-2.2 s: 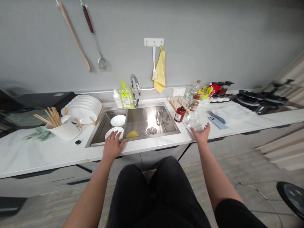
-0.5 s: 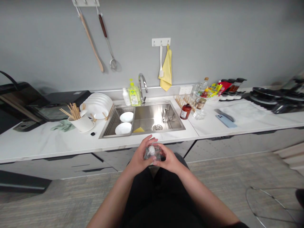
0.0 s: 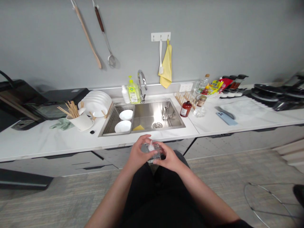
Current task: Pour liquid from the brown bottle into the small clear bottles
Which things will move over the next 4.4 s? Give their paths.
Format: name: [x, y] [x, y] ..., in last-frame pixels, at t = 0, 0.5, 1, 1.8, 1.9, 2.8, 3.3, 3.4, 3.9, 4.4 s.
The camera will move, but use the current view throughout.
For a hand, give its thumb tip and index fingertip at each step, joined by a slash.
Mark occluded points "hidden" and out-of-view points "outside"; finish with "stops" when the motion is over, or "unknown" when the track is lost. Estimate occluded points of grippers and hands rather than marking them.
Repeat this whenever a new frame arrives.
small clear square bottle: [153, 152] [153, 153] [154, 154] [156, 155] [156, 155] [156, 153] [151, 151] [151, 150] [157, 145] [158, 144]
white pump cap with tube: [151, 147] [152, 149] [153, 149] [153, 150] [151, 148] [146, 142] [132, 146] [126, 145] hidden hidden
left hand: [157, 152]/[151, 135] [157, 155]/[153, 136] [156, 153]/[153, 138] [155, 154]/[150, 137] [155, 152]/[148, 137] [150, 145]/[147, 137] [135, 146]/[132, 142] [127, 145]/[125, 143] [83, 139]/[80, 142] [86, 138]/[84, 141]
right hand: [152, 163]/[153, 144] [153, 163]/[153, 143] [153, 164]/[154, 144] [154, 167]/[155, 146] [154, 166]/[155, 146] [154, 162]/[156, 144] [150, 160]/[152, 144] [150, 158]/[152, 143] [155, 151]/[158, 138] [157, 151]/[159, 138]

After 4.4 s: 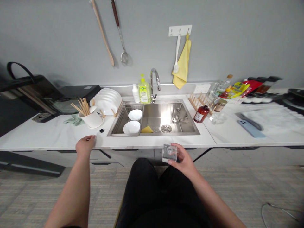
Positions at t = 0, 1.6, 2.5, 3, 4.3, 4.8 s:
small clear square bottle: [170, 153] [148, 129] [147, 123] [154, 115] stops
brown bottle with white label: [201, 114] [202, 114] [180, 120] [166, 117] stops
left hand: [96, 136]/[93, 139] [151, 134]/[146, 126] [150, 127]/[145, 120] [156, 119]/[151, 112] stops
right hand: [168, 161]/[171, 146] [196, 118]/[211, 111] [176, 125]/[181, 115] [163, 123]/[164, 113] stops

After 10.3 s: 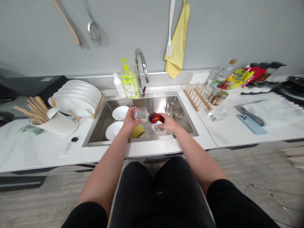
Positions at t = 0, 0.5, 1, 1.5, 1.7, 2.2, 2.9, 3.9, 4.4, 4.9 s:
left hand: [144, 121]/[136, 109] [144, 121]/[137, 109] [144, 120]/[137, 108] [143, 120]/[137, 108] [143, 120]/[137, 107] [144, 120]/[137, 107] [144, 121]/[138, 106] [145, 120]/[139, 106] stops

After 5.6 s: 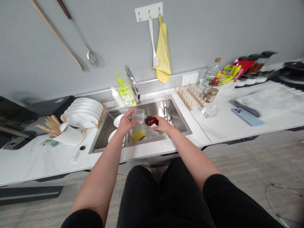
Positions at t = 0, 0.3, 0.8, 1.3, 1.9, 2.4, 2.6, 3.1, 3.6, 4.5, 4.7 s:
small clear square bottle: [138, 117] [138, 116] [139, 114] [140, 112] [142, 111] [144, 108] [145, 108] [147, 106] [149, 104] [152, 103] [152, 102]
brown bottle with white label: [152, 121] [152, 121] [151, 120] [152, 119] [153, 119] [153, 118] [153, 117] [154, 117] stops
left hand: [140, 121]/[135, 108] [141, 121]/[135, 107] [142, 119]/[136, 105] [143, 118]/[138, 103] [144, 115]/[140, 100] [145, 114]/[142, 98] [145, 113]/[143, 97] [147, 112]/[146, 96] [149, 111]/[148, 95] [151, 109]/[152, 93] [151, 109]/[152, 92]
right hand: [152, 130]/[151, 119] [152, 129]/[151, 119] [152, 129]/[152, 118] [151, 128]/[152, 117] [151, 127]/[151, 116] [151, 126]/[152, 115] [151, 126]/[152, 114] [151, 126]/[153, 114] stops

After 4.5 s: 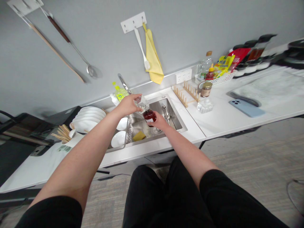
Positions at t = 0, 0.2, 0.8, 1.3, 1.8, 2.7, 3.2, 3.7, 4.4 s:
small clear square bottle: [143, 104] [143, 104] [145, 103] [145, 102] [146, 101] [137, 111] [127, 132] [128, 136] [131, 137]
brown bottle with white label: [150, 116] [150, 116] [150, 115] [150, 116] [150, 116] [149, 118] [149, 120] [165, 119] [189, 118]
left hand: [142, 111]/[142, 95] [143, 110]/[142, 95] [144, 109]/[144, 94] [144, 109]/[146, 94] [145, 108]/[147, 94] [139, 115]/[133, 104] [129, 134]/[124, 130] [131, 139]/[125, 133] [134, 141]/[129, 133]
right hand: [147, 124]/[149, 113] [147, 124]/[149, 113] [147, 123]/[150, 113] [147, 123]/[150, 113] [147, 123]/[150, 112] [145, 126]/[147, 114] [145, 127]/[148, 115] [160, 127]/[166, 115] [182, 123]/[191, 111]

